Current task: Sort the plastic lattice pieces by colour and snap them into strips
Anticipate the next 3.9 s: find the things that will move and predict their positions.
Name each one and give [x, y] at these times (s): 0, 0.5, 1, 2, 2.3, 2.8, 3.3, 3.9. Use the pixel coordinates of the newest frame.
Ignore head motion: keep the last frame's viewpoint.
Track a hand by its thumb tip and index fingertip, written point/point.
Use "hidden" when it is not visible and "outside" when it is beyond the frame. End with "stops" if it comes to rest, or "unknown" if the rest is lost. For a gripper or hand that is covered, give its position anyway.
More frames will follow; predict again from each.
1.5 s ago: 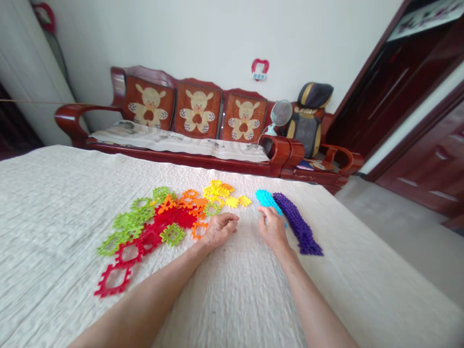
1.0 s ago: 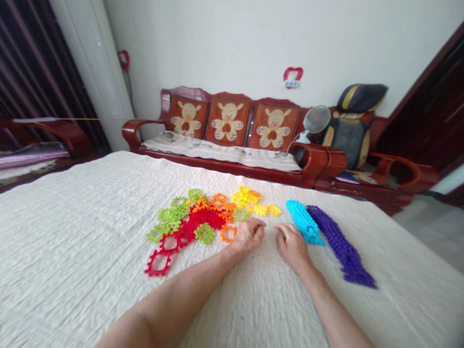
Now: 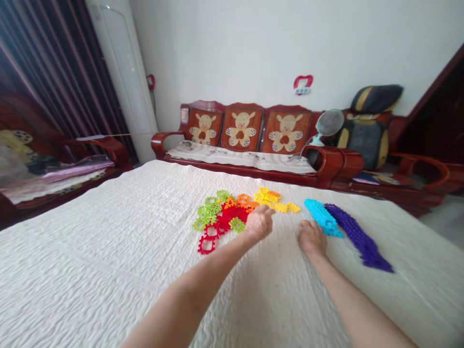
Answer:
green square lattice piece: [223, 195] [223, 195] [223, 195] [228, 195] [227, 191] [272, 225] stops
left hand: [268, 218]/[274, 214] [230, 209]/[230, 208] [222, 206]/[223, 202] [230, 200]/[227, 193] [228, 191]/[228, 185] [241, 187]/[237, 184] [232, 194]/[233, 188] [216, 200]/[217, 194]

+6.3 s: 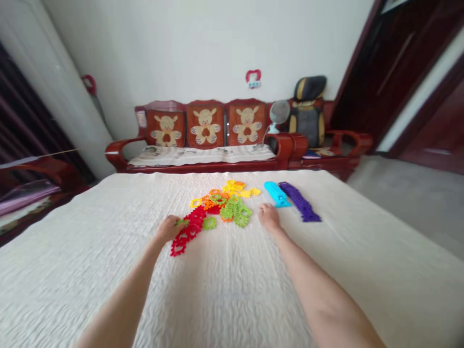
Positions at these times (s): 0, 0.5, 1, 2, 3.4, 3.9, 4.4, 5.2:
green square lattice piece: [210, 223] [210, 223] [210, 223] [242, 243] stops
green lattice piece: [181, 223] [180, 225] [216, 202] hidden hidden hidden hidden hidden
bunch of yellow and orange lattice pieces: [235, 188] [235, 188] [235, 188] [235, 188] [235, 191] [225, 195] [222, 193] [222, 193]
green square lattice piece: [216, 199] [216, 199] [216, 199] [216, 199] [216, 199] [216, 199] [216, 199] [205, 206]
bunch of green lattice pieces: [236, 211] [236, 211] [236, 211] [247, 207] [251, 207] stops
left hand: [185, 223]/[181, 228] [179, 224]/[177, 224] [213, 197]/[211, 197] [244, 215]/[244, 216] [239, 186]/[236, 188] [221, 193]/[222, 193] [206, 205]/[205, 202] [202, 205]/[203, 207]
right hand: [260, 208]/[260, 205] [264, 223]/[266, 217] [268, 227]/[264, 224] [271, 227]/[265, 222] [242, 191]/[237, 188] [230, 199]/[223, 199] [240, 191]/[236, 187] [263, 207]/[259, 205]

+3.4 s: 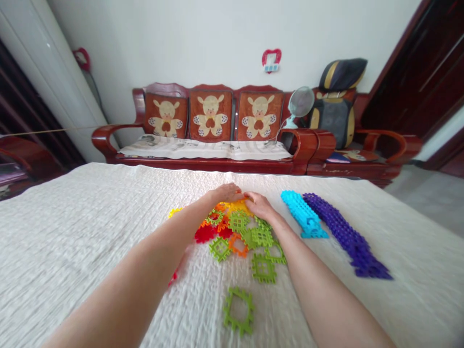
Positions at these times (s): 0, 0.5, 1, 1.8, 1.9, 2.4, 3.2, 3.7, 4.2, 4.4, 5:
orange square lattice piece: [239, 246] [239, 246] [239, 246] [239, 246] [239, 246] [239, 246] [239, 246] [247, 248] [244, 244] [222, 229] hidden
bunch of yellow and orange lattice pieces: [236, 205] [217, 218] [203, 226] stops
green square lattice piece: [215, 217] [215, 217] [215, 217] [188, 222] [187, 221] [237, 218] [258, 226] hidden hidden hidden hidden
left hand: [243, 194]/[238, 196] [215, 204]/[217, 202] [189, 223]/[189, 215] [183, 221]/[186, 222] [180, 218]/[183, 220] [228, 223]/[234, 219] [226, 248]/[237, 240] [235, 245]/[243, 236] [242, 249]/[245, 247] [222, 225]/[226, 227] [230, 241]/[230, 220]
right hand: [247, 201]/[241, 195] [227, 213]/[218, 212] [244, 204]/[238, 197] [281, 236]/[273, 229] stops

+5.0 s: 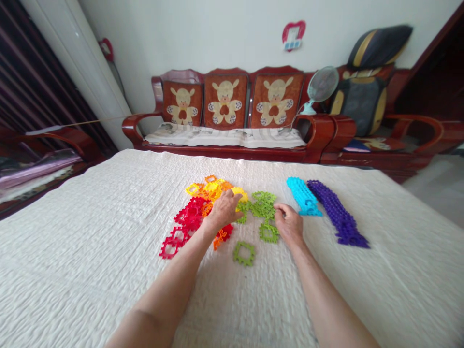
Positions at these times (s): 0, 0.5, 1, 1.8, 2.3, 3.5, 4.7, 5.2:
left hand: [241, 213]/[241, 198] [233, 210]/[241, 201] [221, 191]/[226, 183] [230, 191]/[233, 180] [232, 214]/[242, 206] [250, 207]/[255, 196] [233, 206]/[243, 202] [244, 199]/[251, 193]
right hand: [279, 210]/[274, 206] [279, 211]/[273, 206] [279, 211]/[273, 206] [279, 211]/[273, 207] [279, 211]/[273, 206] [287, 207]/[281, 201] [286, 207]/[281, 202] [294, 206]/[289, 200]

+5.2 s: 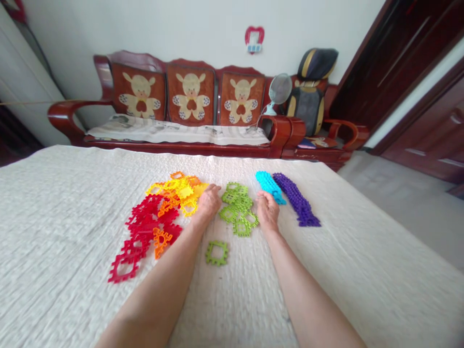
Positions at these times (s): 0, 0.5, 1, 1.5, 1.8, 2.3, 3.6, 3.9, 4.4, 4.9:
left hand: [215, 196]/[223, 189] [228, 189]/[233, 183] [231, 195]/[239, 192] [233, 196]/[238, 196] [232, 189]/[232, 196] [233, 190]/[231, 198] [243, 189]/[241, 194] [236, 186]/[238, 189] [226, 184]/[225, 194] [224, 182]/[224, 193]
right hand: [262, 197]/[257, 193] [257, 197]/[254, 192] [251, 201]/[248, 193] [251, 199]/[247, 196] [254, 199]/[253, 192] [251, 201]/[252, 192] [255, 196]/[251, 194] [257, 196]/[254, 192] [258, 197]/[256, 191] [250, 185]/[244, 180]

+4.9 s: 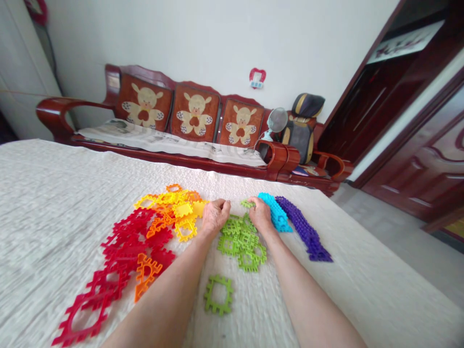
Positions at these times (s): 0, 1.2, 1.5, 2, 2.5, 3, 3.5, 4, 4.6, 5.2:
small green lattice piece: hidden hidden [248, 218] [247, 208] [247, 210] [244, 219] [249, 217] stops
green square lattice piece: hidden hidden hidden hidden hidden hidden [248, 201] [248, 213] [251, 194] [248, 197]
right hand: [253, 207]/[247, 200] [252, 197]/[250, 199] [247, 218]/[249, 223] [250, 212]/[248, 212] [251, 213]/[249, 204] [243, 224]/[233, 218] [252, 205]/[248, 205] [251, 217]/[248, 207] [250, 198]/[254, 195] [245, 198]/[253, 196]

